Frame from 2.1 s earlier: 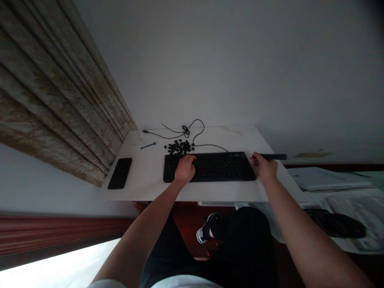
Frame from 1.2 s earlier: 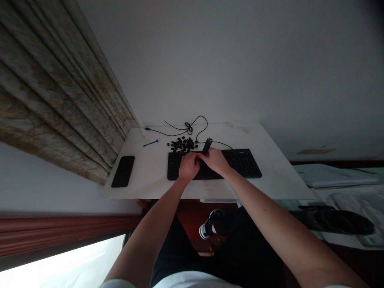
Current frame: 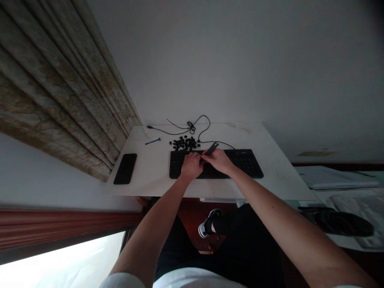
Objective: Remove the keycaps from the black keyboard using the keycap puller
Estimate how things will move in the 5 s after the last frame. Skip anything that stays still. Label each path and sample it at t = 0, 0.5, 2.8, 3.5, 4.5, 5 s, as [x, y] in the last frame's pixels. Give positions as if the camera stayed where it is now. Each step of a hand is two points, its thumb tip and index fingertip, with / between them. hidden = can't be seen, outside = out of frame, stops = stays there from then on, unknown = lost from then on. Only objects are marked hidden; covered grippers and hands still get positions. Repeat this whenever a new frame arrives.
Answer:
dark-handled keycap puller: [210, 150] [209, 151] [273, 155] [227, 148] [209, 149] [216, 149]
right hand: [203, 157]/[202, 158] [202, 156]/[201, 159] [260, 153]/[260, 156] [216, 151]/[217, 154] [204, 156]/[205, 159] [207, 155]/[206, 155]

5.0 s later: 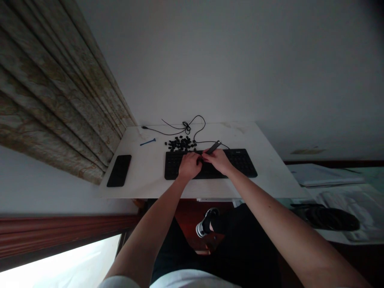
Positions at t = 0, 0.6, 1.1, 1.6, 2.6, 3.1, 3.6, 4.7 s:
dark-handled keycap puller: [211, 150] [211, 142] [251, 141] [256, 146] [264, 155] [260, 151] [214, 148] [215, 145]
left hand: [199, 162]/[201, 161] [202, 163]/[201, 161] [196, 162]/[202, 161] [189, 163]/[199, 158] [198, 159]/[205, 156] [198, 162]/[205, 157] [198, 162]/[204, 155] [205, 162]/[205, 160]
right hand: [202, 156]/[201, 155] [200, 148]/[199, 150] [237, 143]/[238, 145] unknown

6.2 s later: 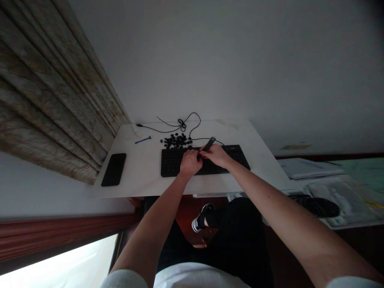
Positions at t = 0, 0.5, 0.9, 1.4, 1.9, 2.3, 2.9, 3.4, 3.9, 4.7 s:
dark-handled keycap puller: [207, 147] [205, 147] [206, 146] [206, 146] [224, 134] [279, 141] [237, 155] [209, 149] [212, 151] [248, 152]
left hand: [199, 158]/[199, 158] [201, 158]/[199, 157] [202, 158]/[200, 154] [202, 158]/[200, 154] [202, 158]/[200, 155] [202, 158]/[201, 156] [194, 156]/[199, 153] [202, 158]/[205, 156] [203, 158]/[204, 154] [197, 151]/[198, 148]
right hand: [200, 154]/[199, 155] [199, 154]/[198, 155] [199, 153]/[198, 154] [200, 151]/[199, 153] [212, 137]/[212, 138] [258, 141]/[258, 143] [232, 157]/[234, 159] [204, 157]/[206, 159] [208, 154]/[211, 160] [244, 152]/[249, 157]

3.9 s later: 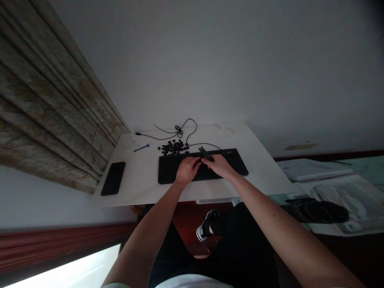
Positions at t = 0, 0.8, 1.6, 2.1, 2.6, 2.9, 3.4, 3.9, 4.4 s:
dark-handled keycap puller: [208, 156] [246, 155] [258, 151] [243, 147] [211, 148] [206, 149] [211, 152] [207, 151] [205, 153]
left hand: [200, 164]/[201, 160] [193, 156]/[194, 153] [199, 165]/[199, 162] [197, 166]/[198, 161] [202, 167]/[200, 159] [202, 166]/[200, 161] [199, 163]/[200, 162] [202, 164]/[201, 163] [203, 163]/[201, 156]
right hand: [205, 159]/[208, 165] [241, 155]/[247, 160] [254, 153]/[254, 154] [236, 147]/[234, 149] [202, 152]/[206, 155] [200, 154]/[204, 158] [202, 158]/[203, 158] [200, 157]/[200, 159] [200, 157]/[199, 160]

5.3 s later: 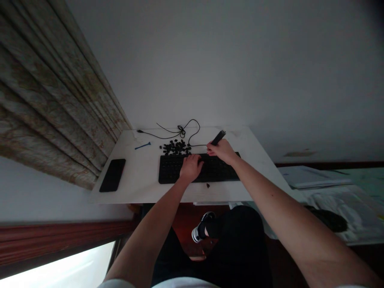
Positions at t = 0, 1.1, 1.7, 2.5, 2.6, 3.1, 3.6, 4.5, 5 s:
black wired keyboard: [203, 168] [203, 168] [203, 168] [203, 168] [203, 168] [204, 166] [200, 157] [196, 153] [196, 153]
dark-handled keycap puller: [216, 140] [253, 155] [257, 157] [257, 157] [259, 156] [255, 159] [245, 147] [238, 137] [209, 139]
left hand: [202, 162]/[201, 160] [211, 190]/[213, 187] [202, 165]/[206, 163] [206, 172]/[202, 164] [205, 171]/[201, 163] [182, 163]/[180, 158] [173, 153]/[171, 151] [199, 155]/[198, 150] [198, 155]/[197, 149]
right hand: [205, 145]/[206, 147] [242, 150]/[241, 153] [247, 152]/[246, 156] [248, 152]/[246, 156] [248, 150]/[246, 155] [245, 153]/[243, 156] [236, 145]/[235, 148] [227, 135]/[227, 142] [200, 142]/[204, 148]

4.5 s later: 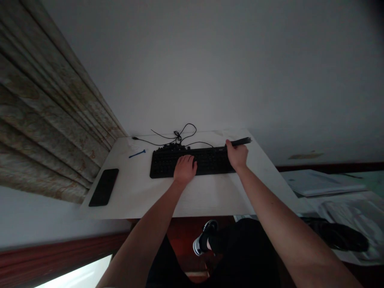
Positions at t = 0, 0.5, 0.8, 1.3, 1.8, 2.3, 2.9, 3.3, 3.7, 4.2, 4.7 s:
dark-handled keycap puller: [236, 143] [205, 146] [202, 145] [198, 144] [198, 143] [200, 146] [200, 147] [199, 146] [200, 145] [201, 145] [199, 147]
right hand: [224, 142]/[225, 149] [196, 150]/[201, 156] [194, 151]/[199, 156] [194, 152]/[196, 154] [195, 151]/[197, 152] [193, 153]/[195, 155] stops

